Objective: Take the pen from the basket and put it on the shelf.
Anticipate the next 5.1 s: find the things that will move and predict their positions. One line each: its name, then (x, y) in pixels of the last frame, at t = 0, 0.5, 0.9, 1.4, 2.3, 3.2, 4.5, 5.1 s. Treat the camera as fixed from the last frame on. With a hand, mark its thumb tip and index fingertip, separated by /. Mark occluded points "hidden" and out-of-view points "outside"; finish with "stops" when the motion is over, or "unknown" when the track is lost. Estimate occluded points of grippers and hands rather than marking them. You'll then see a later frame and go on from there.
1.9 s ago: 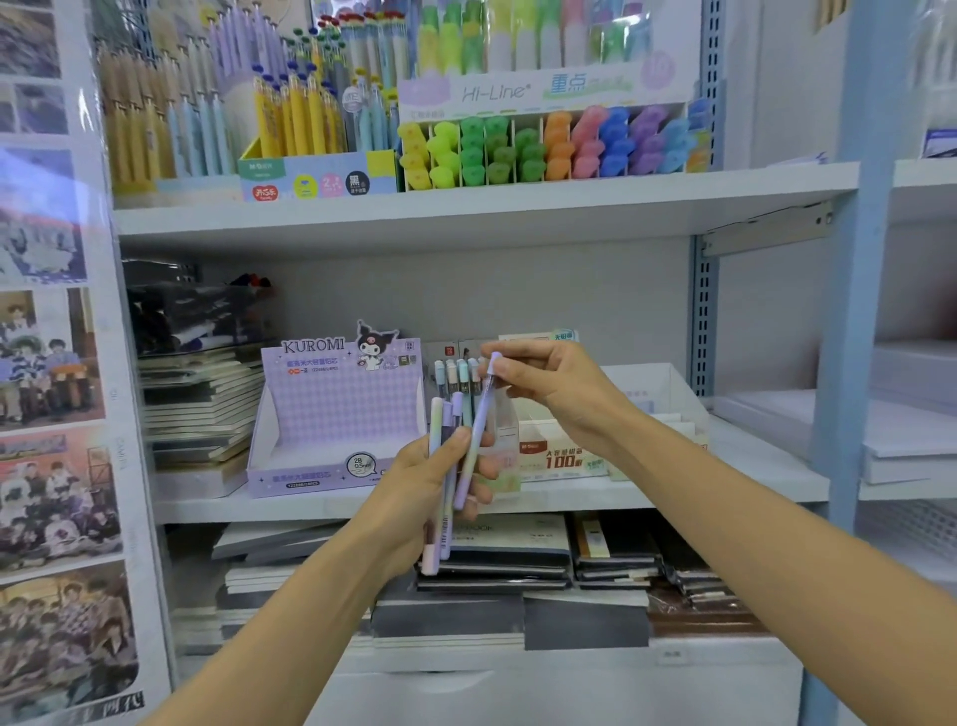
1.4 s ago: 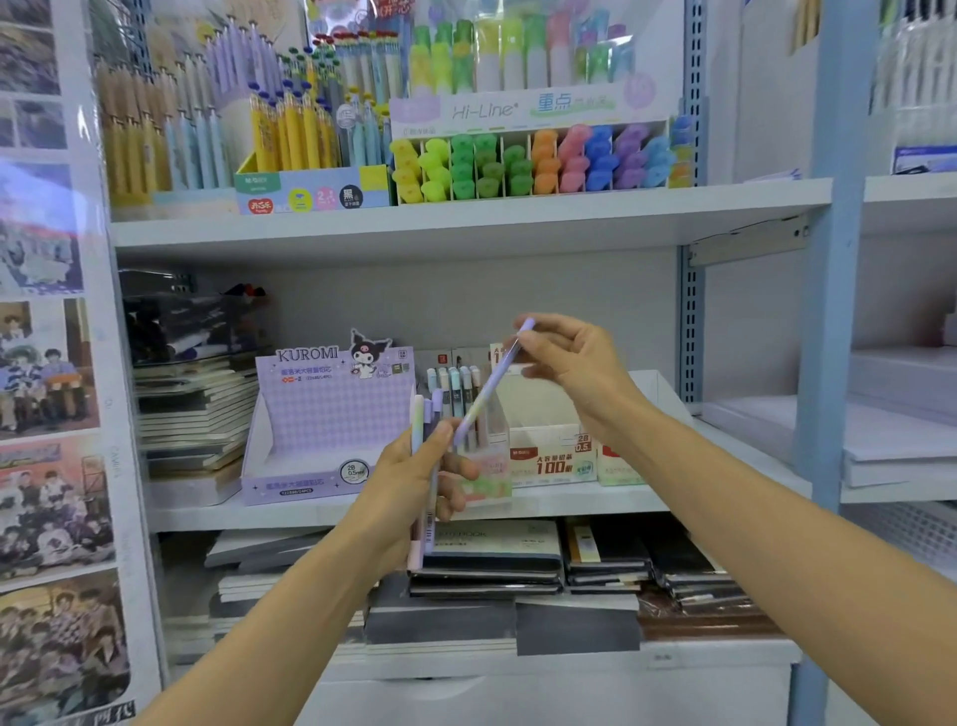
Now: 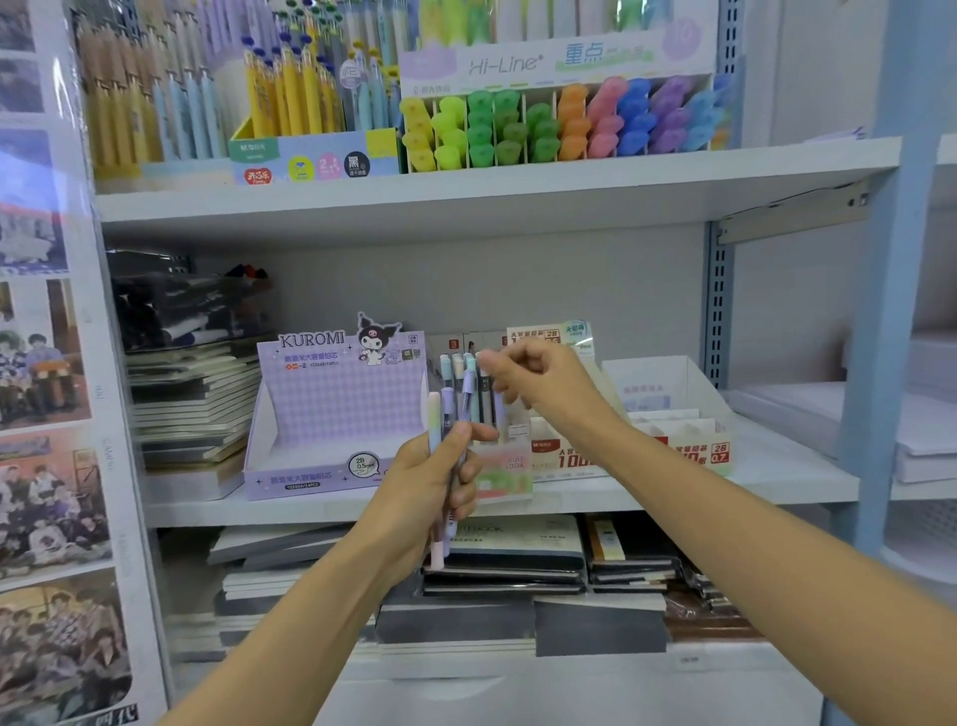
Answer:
purple and yellow gradient pen: (464, 434) (487, 420) (537, 337) (515, 388) hidden hidden hidden hidden
purple and yellow gradient pen: (447, 472) (458, 467) (443, 482) (435, 462) (466, 468) (493, 395) hidden hidden
pink and green pastel pen: (435, 481) (446, 481) (430, 482) (423, 473) (449, 478) (417, 459) (464, 436) (495, 364)
left hand: (466, 418)/(497, 436) (481, 414)/(508, 434) (465, 431)/(478, 439) (444, 423)/(473, 430) (475, 419)/(505, 438) (428, 450)/(442, 456) (458, 413)/(466, 401) (466, 490)/(459, 411)
right hand: (477, 356)/(486, 369) (501, 353)/(492, 350) (570, 290)/(560, 275) (523, 347)/(512, 340) (471, 382)/(466, 385) (490, 349)/(485, 346) (483, 383)/(473, 369) (515, 320)/(506, 321)

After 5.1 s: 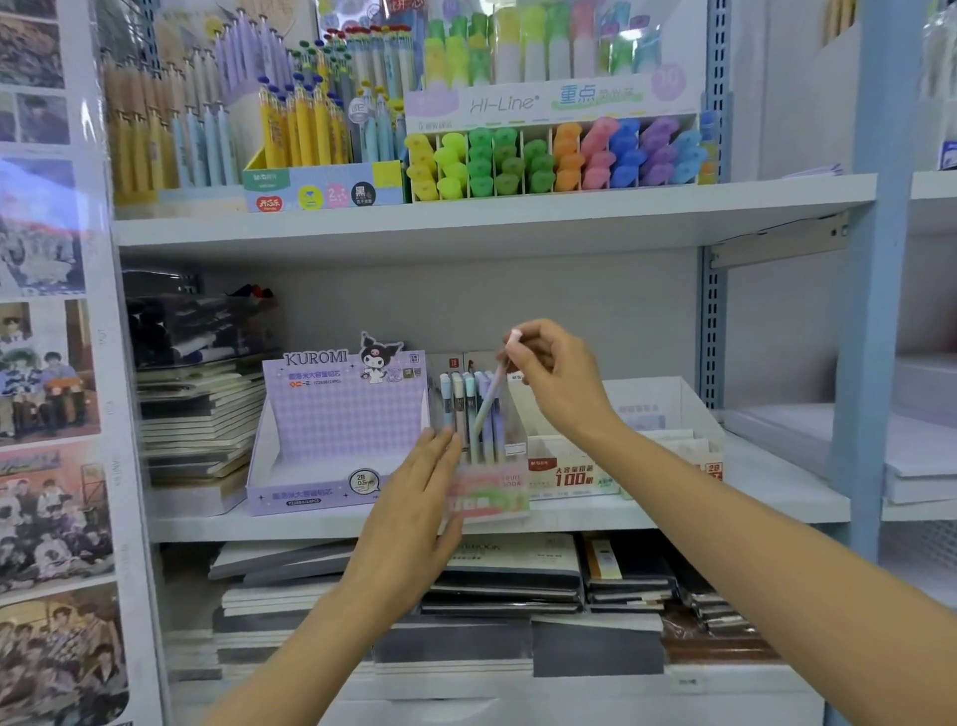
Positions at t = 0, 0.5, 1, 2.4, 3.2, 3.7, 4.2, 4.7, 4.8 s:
pink and green pastel pen: (495, 383) (481, 416) (471, 417) hidden hidden hidden hidden hidden hidden
left hand: (466, 507)/(459, 429) (459, 510)/(458, 433) (455, 500)/(442, 421) outside outside outside outside outside outside
right hand: (514, 342)/(506, 342) (479, 375)/(475, 358) (463, 422)/(468, 374) outside outside outside outside outside outside

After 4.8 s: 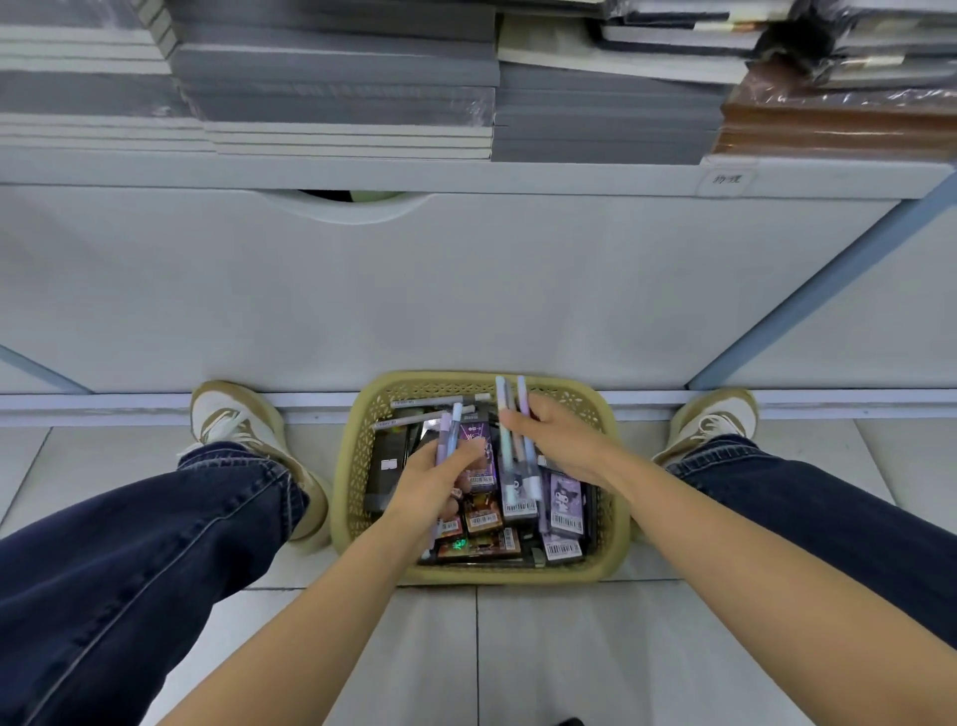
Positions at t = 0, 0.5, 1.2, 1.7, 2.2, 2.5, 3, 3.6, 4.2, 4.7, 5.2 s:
blue and lilac gradient pen: (529, 436) (522, 381) (489, 391) outside hidden hidden hidden hidden hidden hidden hidden
gray pen: (514, 434) (448, 412) (346, 269) outside hidden hidden hidden hidden hidden hidden hidden
mint green gradient pen: (505, 434) (440, 418) hidden hidden hidden hidden hidden hidden hidden hidden hidden
blue and lilac gradient pen: (450, 449) (427, 434) (329, 311) (269, 174) hidden hidden hidden hidden hidden hidden hidden
purple pen: (441, 461) (422, 452) (327, 346) (265, 212) outside hidden hidden hidden hidden hidden hidden
left hand: (480, 440)/(477, 453) (453, 417)/(469, 439) (391, 316)/(387, 340) (387, 62)/(360, 144) unknown
right hand: (498, 413)/(495, 419) (516, 352)/(511, 357) (494, 382)/(477, 365) outside unknown

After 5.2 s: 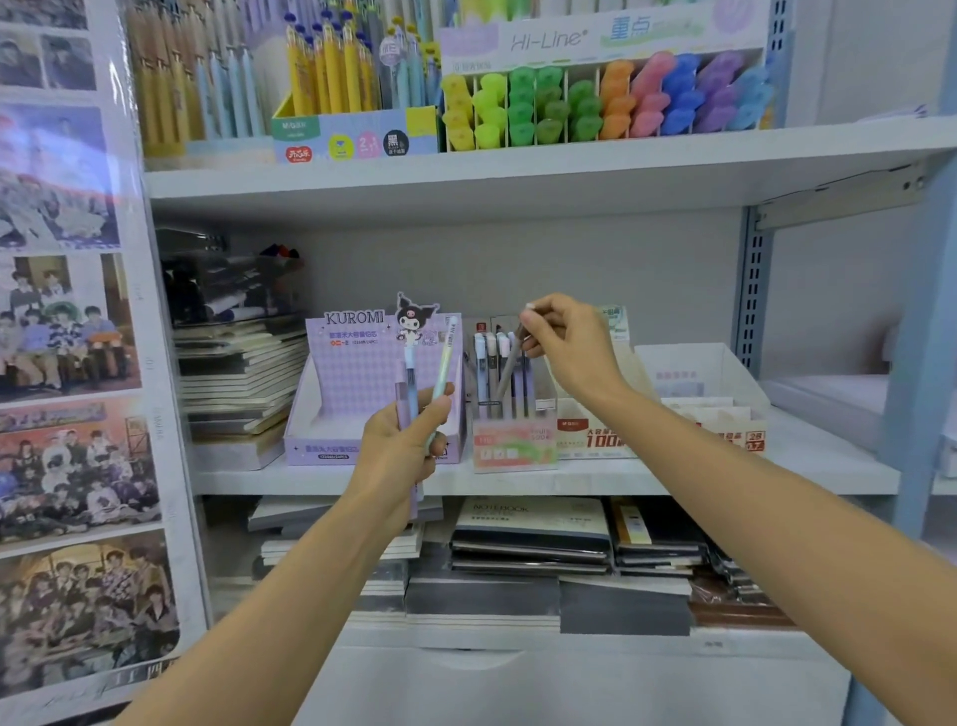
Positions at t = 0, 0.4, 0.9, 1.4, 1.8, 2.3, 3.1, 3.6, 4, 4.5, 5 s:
mint green gradient pen: (441, 377) (452, 389) (451, 392) (475, 390) (473, 405) (511, 356) (486, 370) stops
blue and lilac gradient pen: (413, 419) (408, 427) (403, 429) (402, 429) (405, 415) (436, 406) (433, 423) (451, 417) (486, 404) (539, 322) (510, 369)
purple pen: (407, 449) (404, 453) (398, 460) (399, 459) (404, 450) (425, 434) (419, 452) (435, 449) (456, 446) (438, 449) (444, 434)
left hand: (445, 400)/(452, 392) (445, 407)/(444, 405) (444, 412)/(441, 411) (455, 410)/(449, 406) (461, 386)/(452, 382) (462, 385)/(467, 390) (436, 413)/(462, 418) (455, 411)/(483, 417) (483, 404)/(510, 412) (455, 419)/(463, 424) (453, 422)/(462, 416)
right hand: (527, 314)/(524, 317) (508, 329)/(505, 335) (494, 335)/(500, 331) (499, 364)/(490, 351) (499, 415)/(494, 419) (527, 311)/(510, 307) (490, 335)/(485, 321) (470, 331)/(479, 337) (504, 343)/(494, 339) (574, 277)/(560, 269) (520, 333)/(506, 329)

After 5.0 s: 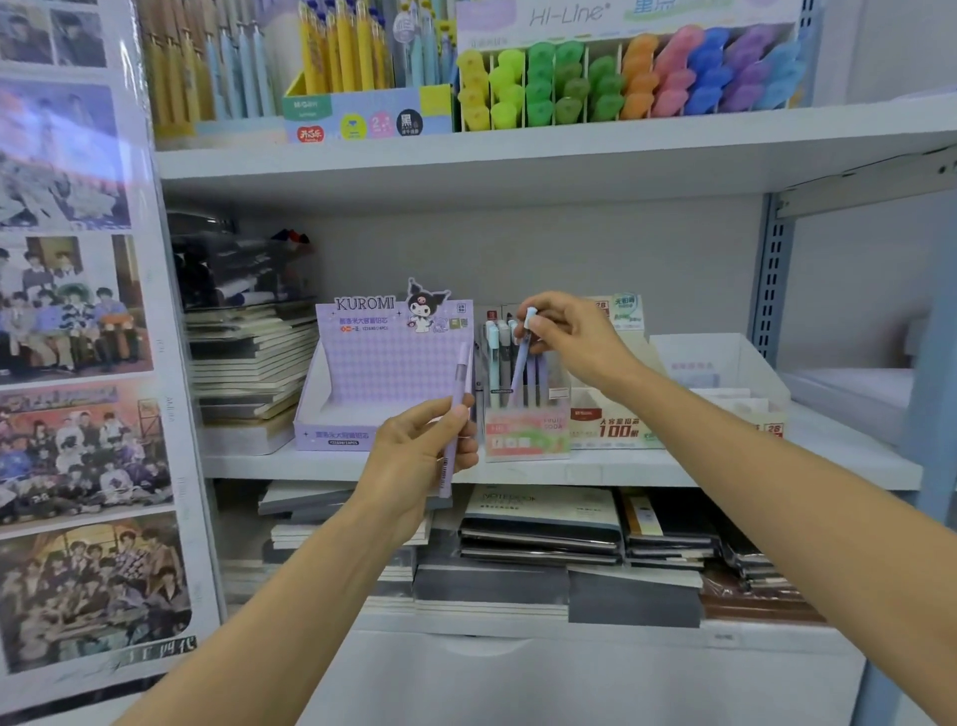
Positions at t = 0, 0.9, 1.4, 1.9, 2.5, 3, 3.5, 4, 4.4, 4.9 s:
purple pen: (455, 421) (504, 412) (539, 361) (525, 362) (524, 374) hidden hidden hidden hidden hidden
left hand: (464, 409)/(473, 403) (497, 396)/(513, 399) (504, 449)/(513, 375) (505, 450)/(515, 378) (486, 556)/(497, 518) outside outside outside outside outside
right hand: (533, 319)/(518, 315) (516, 339)/(502, 328) (566, 313)/(553, 314) (522, 324)/(525, 309) (527, 459)/(523, 445) outside outside outside outside outside

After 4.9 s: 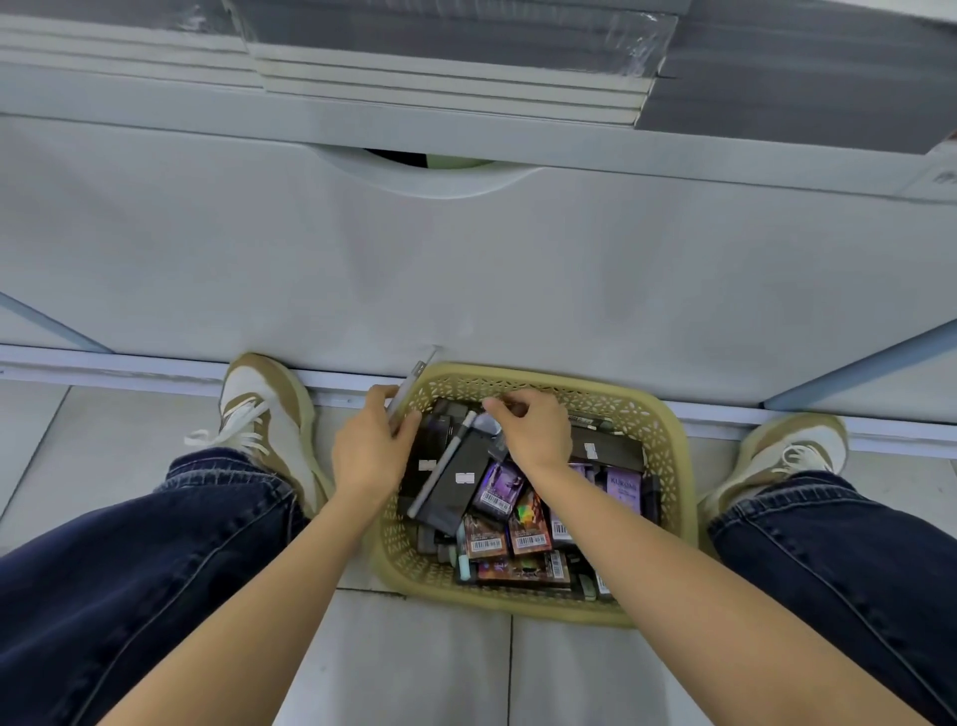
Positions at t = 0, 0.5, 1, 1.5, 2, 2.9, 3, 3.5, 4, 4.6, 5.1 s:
gray pen: (408, 386) (392, 408) (411, 428) (401, 473) (375, 431) hidden hidden hidden hidden hidden hidden
gray pen: (441, 464) (440, 468) (436, 471) (407, 485) (384, 447) hidden hidden hidden hidden hidden hidden
mint green gradient pen: (464, 561) (464, 561) (464, 561) (464, 559) (453, 469) hidden hidden hidden hidden hidden hidden
left hand: (414, 404)/(394, 387) (404, 429)/(400, 436) (423, 447)/(411, 458) (404, 492)/(413, 513) (396, 444)/(404, 467) unknown
right hand: (489, 393)/(496, 400) (455, 427)/(471, 407) (468, 427)/(478, 422) (472, 566)/(453, 550) (444, 446)/(447, 430) unknown

